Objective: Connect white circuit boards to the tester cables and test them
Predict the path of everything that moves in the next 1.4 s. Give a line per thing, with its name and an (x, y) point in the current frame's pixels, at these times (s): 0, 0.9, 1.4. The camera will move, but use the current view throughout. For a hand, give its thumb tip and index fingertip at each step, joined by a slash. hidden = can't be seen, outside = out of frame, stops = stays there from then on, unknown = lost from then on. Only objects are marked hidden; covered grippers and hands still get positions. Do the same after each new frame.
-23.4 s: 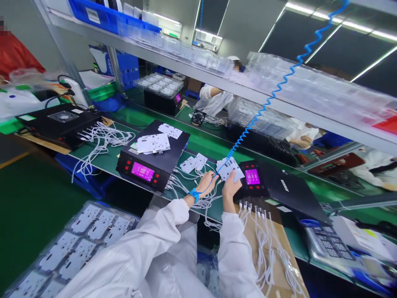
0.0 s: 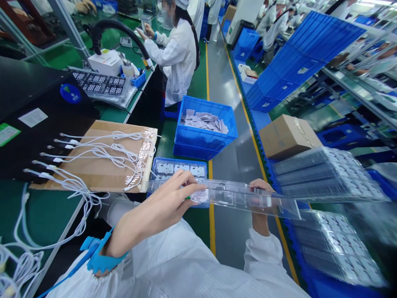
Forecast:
clear plastic tray: (226, 197) (219, 184) (203, 175)
left hand: (191, 198)/(210, 188) (180, 182)/(191, 172) (153, 189)/(160, 176)

